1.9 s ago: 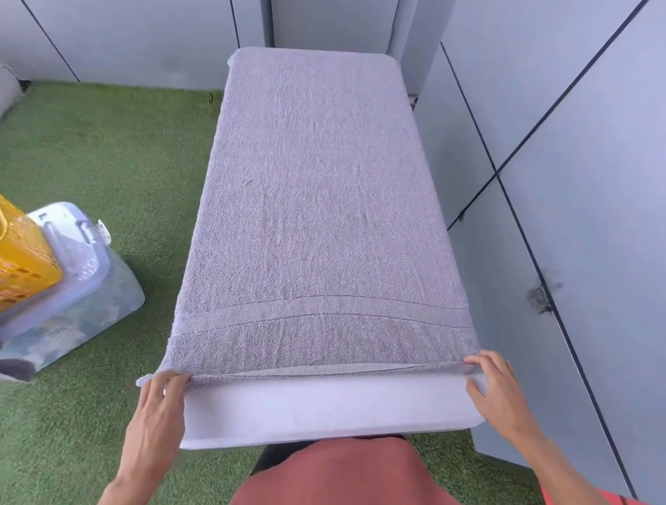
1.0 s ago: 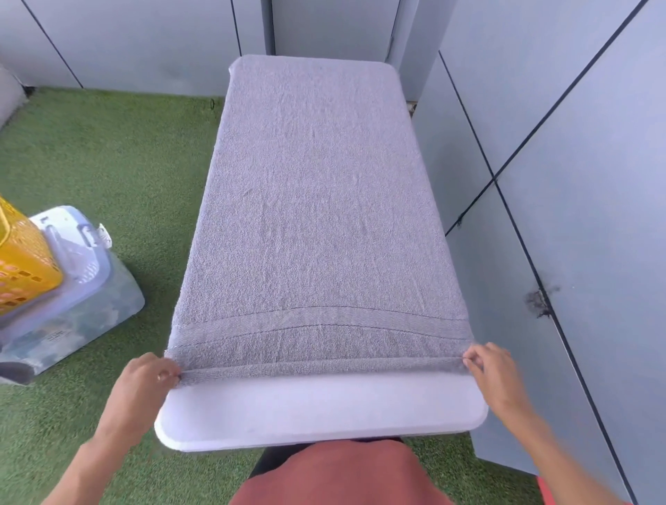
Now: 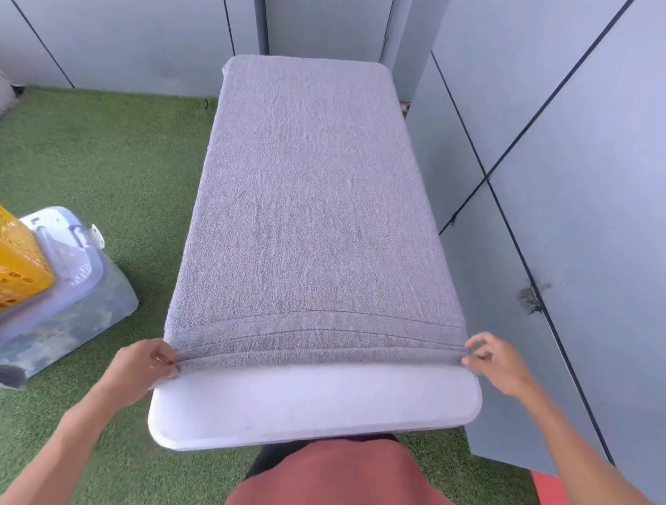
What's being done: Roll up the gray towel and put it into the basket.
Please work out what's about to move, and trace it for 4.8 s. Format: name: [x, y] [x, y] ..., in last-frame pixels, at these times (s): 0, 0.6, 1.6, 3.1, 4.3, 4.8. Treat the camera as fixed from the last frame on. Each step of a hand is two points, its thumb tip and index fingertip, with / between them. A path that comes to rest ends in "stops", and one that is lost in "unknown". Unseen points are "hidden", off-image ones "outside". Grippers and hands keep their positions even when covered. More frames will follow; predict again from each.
left hand: [175, 374]/[176, 362] [168, 392]/[181, 365] [171, 378]/[180, 357] [173, 346]/[182, 343] [185, 375]/[186, 345] [175, 354]/[191, 347]
right hand: [462, 363]/[467, 353] [465, 374]/[460, 354] [466, 363]/[459, 349] [455, 341]/[456, 338] [445, 365]/[449, 343] [453, 354]/[447, 346]

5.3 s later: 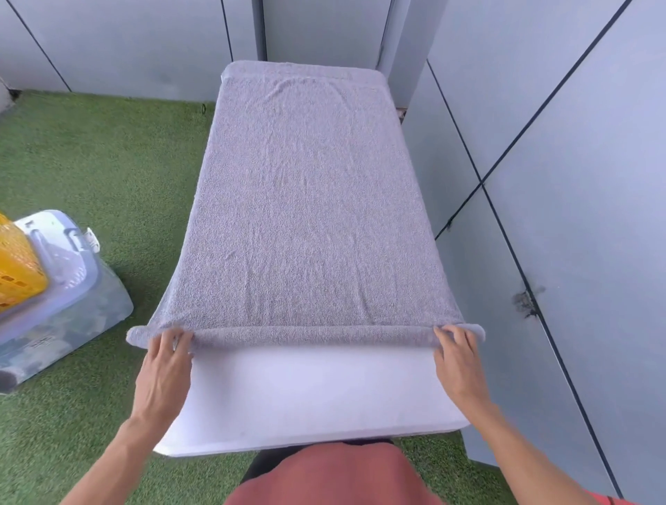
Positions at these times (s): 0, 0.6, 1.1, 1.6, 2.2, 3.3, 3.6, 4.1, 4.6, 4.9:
gray terry towel: [306, 214] [309, 214] [309, 211] [307, 216] [308, 228] [308, 224] [307, 224] [307, 235] stops
left hand: [181, 370]/[187, 347] [175, 343]/[187, 336] [169, 355]/[189, 332] [174, 350]/[184, 340] [176, 358]/[193, 344] [183, 337]/[193, 328] [199, 367]/[191, 335] [184, 353]/[204, 332] [193, 362]/[192, 327] [183, 341]/[191, 328]
right hand: [441, 357]/[440, 336] [442, 336]/[438, 333] [444, 339]/[437, 327] [446, 339]/[442, 337] [451, 361]/[438, 351] [445, 339]/[439, 320] [429, 357]/[437, 327] [446, 359]/[439, 344] [431, 362]/[437, 329] [450, 345]/[434, 334]

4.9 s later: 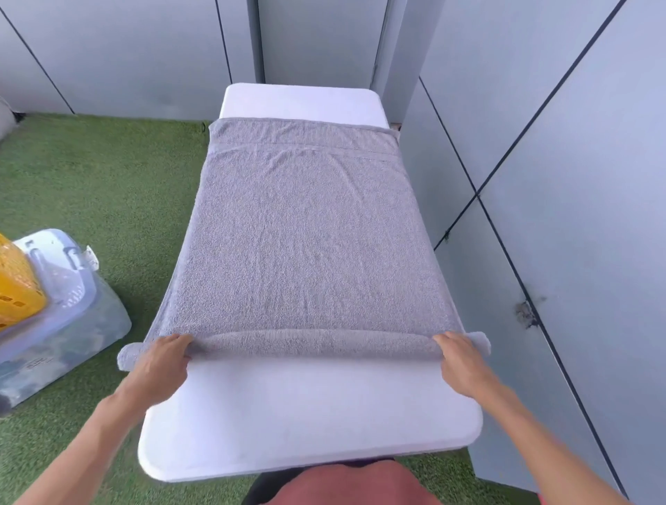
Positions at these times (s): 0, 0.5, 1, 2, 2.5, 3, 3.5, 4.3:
gray terry towel: [306, 246] [305, 241] [305, 260] [306, 257] [306, 253] [306, 264] [307, 258] [307, 266]
left hand: [180, 360]/[189, 346] [199, 368]/[192, 342] [184, 365]/[195, 353] [193, 359]/[195, 325] [196, 364]/[201, 329] [185, 353]/[197, 331] [187, 355]/[205, 325] [213, 369]/[208, 331]
right hand: [452, 358]/[434, 347] [424, 366]/[435, 339] [445, 375]/[444, 370] [431, 363]/[427, 340] [421, 370]/[433, 335] [433, 350]/[430, 328] [424, 357]/[425, 336] [418, 368]/[428, 336]

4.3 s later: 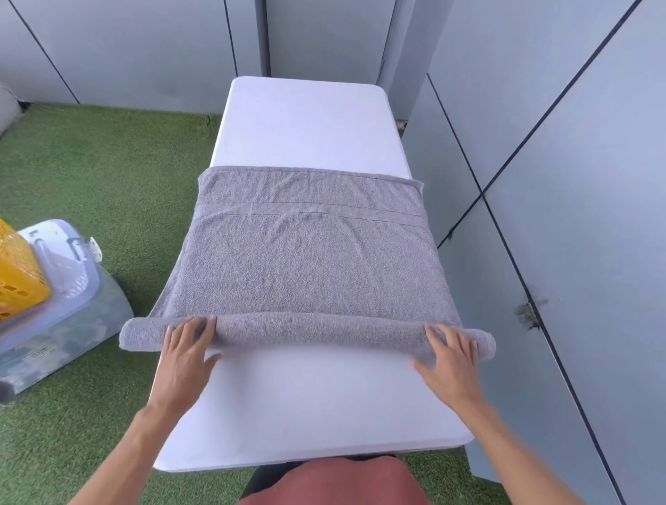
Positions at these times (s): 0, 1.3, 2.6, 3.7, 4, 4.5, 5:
gray terry towel: [309, 262] [308, 274] [307, 278] [307, 298] [308, 291] [307, 316] [311, 309]
left hand: [214, 362]/[210, 325] [208, 338]/[214, 316] [210, 347]/[213, 314] [215, 339]/[227, 313] [216, 323]/[221, 298] [217, 339]/[227, 315] [223, 331]/[225, 302]
right hand: [418, 367]/[429, 335] [428, 346]/[422, 325] [415, 338]/[412, 309] [416, 345]/[414, 323] [404, 336]/[416, 301] [415, 353]/[416, 337] [413, 338]/[409, 312]

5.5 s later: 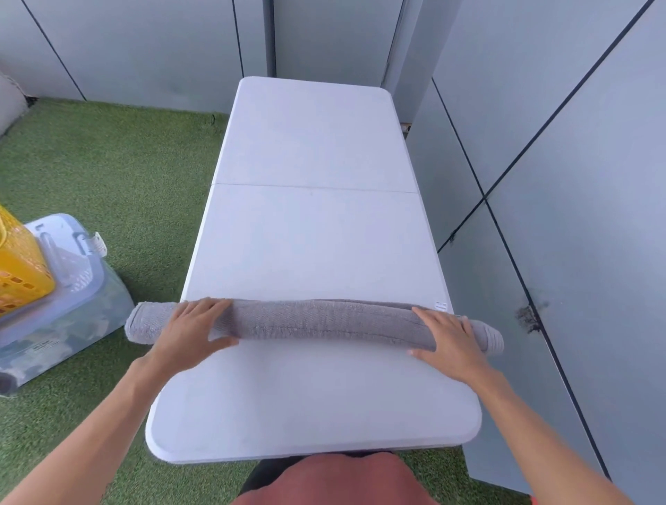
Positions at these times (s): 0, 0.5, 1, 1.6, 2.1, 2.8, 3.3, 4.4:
gray terry towel: [314, 320] [315, 322] [323, 292] [338, 328] [321, 333] [131, 337] outside [13, 257]
gray terry towel: [6, 383] [6, 383] [6, 383] [6, 383] [6, 383] [6, 383] [6, 383] outside
left hand: [234, 337]/[230, 301] [231, 330]/[217, 311] [249, 323]/[230, 334] [325, 340]/[315, 360] [328, 363]/[313, 375] outside outside outside
right hand: [412, 347]/[415, 311] [424, 325]/[435, 306] [406, 320]/[418, 328] [364, 357]/[371, 330] [310, 402]/[359, 327] [57, 382]/[99, 312] outside outside

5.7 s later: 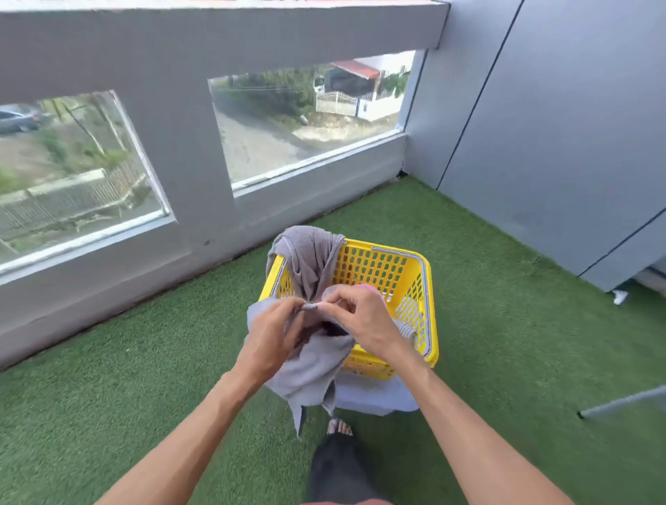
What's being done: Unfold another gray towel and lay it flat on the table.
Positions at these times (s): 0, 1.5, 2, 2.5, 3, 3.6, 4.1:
gray terry towel: [307, 359] [600, 353] [619, 307] [623, 273] outside [643, 262] [635, 264]
left hand: [306, 313]/[306, 311] outside outside outside outside outside outside
right hand: [318, 305]/[325, 313] outside outside outside outside outside outside

